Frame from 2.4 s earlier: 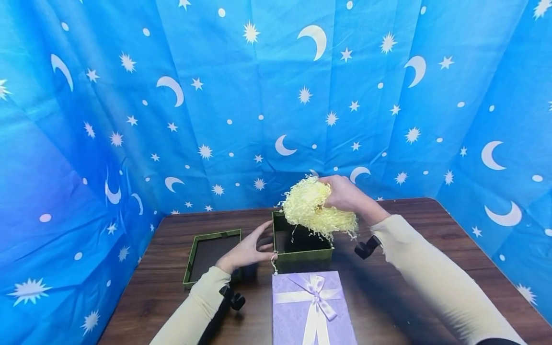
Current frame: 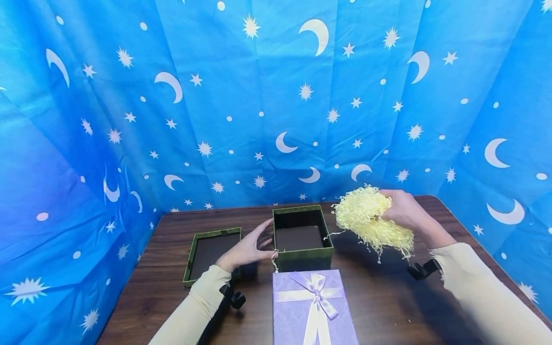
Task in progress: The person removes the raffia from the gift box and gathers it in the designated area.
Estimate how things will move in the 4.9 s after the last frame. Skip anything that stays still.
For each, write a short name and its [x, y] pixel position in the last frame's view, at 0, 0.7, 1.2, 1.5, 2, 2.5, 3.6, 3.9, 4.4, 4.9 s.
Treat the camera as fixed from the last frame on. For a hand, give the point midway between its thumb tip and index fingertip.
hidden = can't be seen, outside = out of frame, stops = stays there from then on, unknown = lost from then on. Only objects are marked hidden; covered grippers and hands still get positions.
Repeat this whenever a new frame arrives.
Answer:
bunch of yellow raffia: [371, 219] [381, 235] [384, 239] [387, 242] [388, 244] stops
right hand: [387, 204] [394, 216] [396, 223] [397, 227] [397, 232] [398, 234] [395, 238] [394, 237] [393, 238] [389, 237]

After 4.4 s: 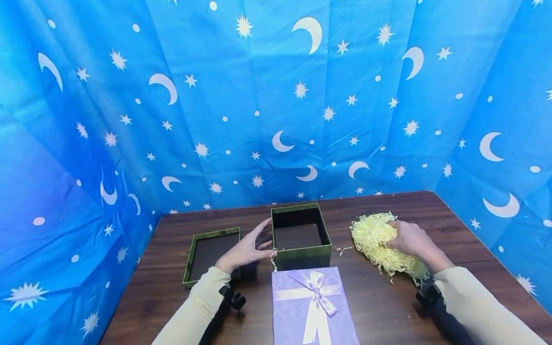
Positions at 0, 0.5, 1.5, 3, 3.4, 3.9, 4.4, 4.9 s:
left hand: [278, 235] [278, 234] [276, 236] [270, 264] [272, 273] [274, 281] [278, 288] [281, 297]
right hand: [391, 234] [387, 234] [382, 222] [355, 257] [353, 266] [351, 274] [347, 280] [345, 292]

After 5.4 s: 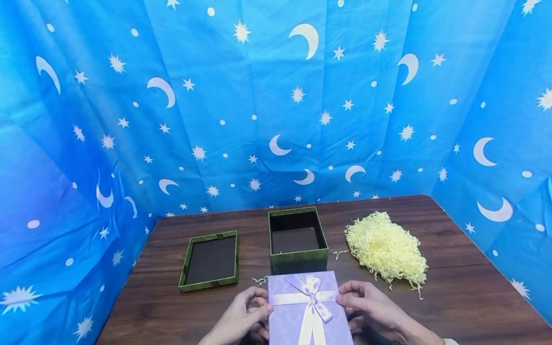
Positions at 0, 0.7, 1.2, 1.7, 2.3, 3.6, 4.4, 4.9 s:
purple gift box lid with ribbon bow: [308, 312] [308, 313] [309, 312] [309, 311] [310, 311] [310, 309] [308, 299] [307, 286]
left hand: [276, 301] [275, 302] [276, 301] [274, 299] [275, 301] [274, 297] [271, 285] [271, 274]
right hand: [340, 297] [341, 297] [342, 297] [342, 295] [343, 295] [343, 292] [341, 281] [338, 269]

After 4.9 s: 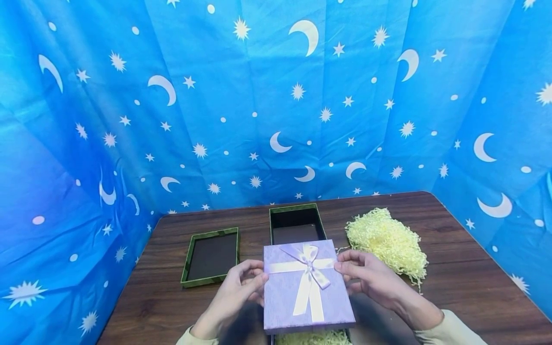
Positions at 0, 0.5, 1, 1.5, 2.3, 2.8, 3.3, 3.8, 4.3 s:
purple gift box lid with ribbon bow: [307, 282] [306, 277] [303, 274] [302, 271] [302, 262] [301, 257] [302, 254] [302, 257] [302, 260]
left hand: [272, 270] [272, 266] [269, 259] [268, 255] [267, 251] [267, 253] [268, 255] [266, 257] [265, 259]
right hand: [339, 265] [337, 258] [335, 255] [337, 251] [341, 245] [342, 245] [342, 247] [344, 253] [347, 257]

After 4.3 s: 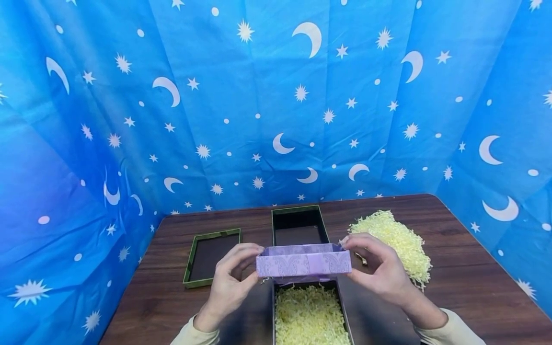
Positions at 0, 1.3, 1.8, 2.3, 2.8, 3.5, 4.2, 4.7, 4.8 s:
left hand: [267, 261] [265, 273] [263, 272] [261, 270] [264, 273] [265, 269] stops
right hand: [349, 259] [347, 271] [346, 274] [344, 272] [350, 245] [342, 246] [338, 251] stops

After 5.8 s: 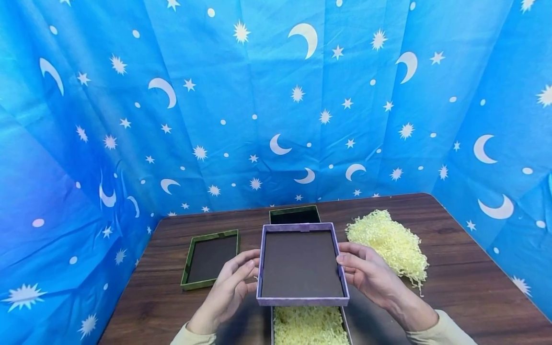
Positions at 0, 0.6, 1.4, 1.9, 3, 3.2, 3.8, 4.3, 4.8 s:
purple gift box lid with ribbon bow: [301, 265] [297, 267] [276, 271] [258, 274] [228, 283] [224, 287] [218, 298] [213, 302] [210, 305]
left hand: [263, 255] [263, 259] [244, 266] [228, 269] [200, 279] [196, 282] [192, 292] [187, 296] [185, 301]
right hand: [338, 252] [333, 254] [314, 261] [297, 265] [266, 269] [263, 270] [258, 282] [252, 288] [251, 295]

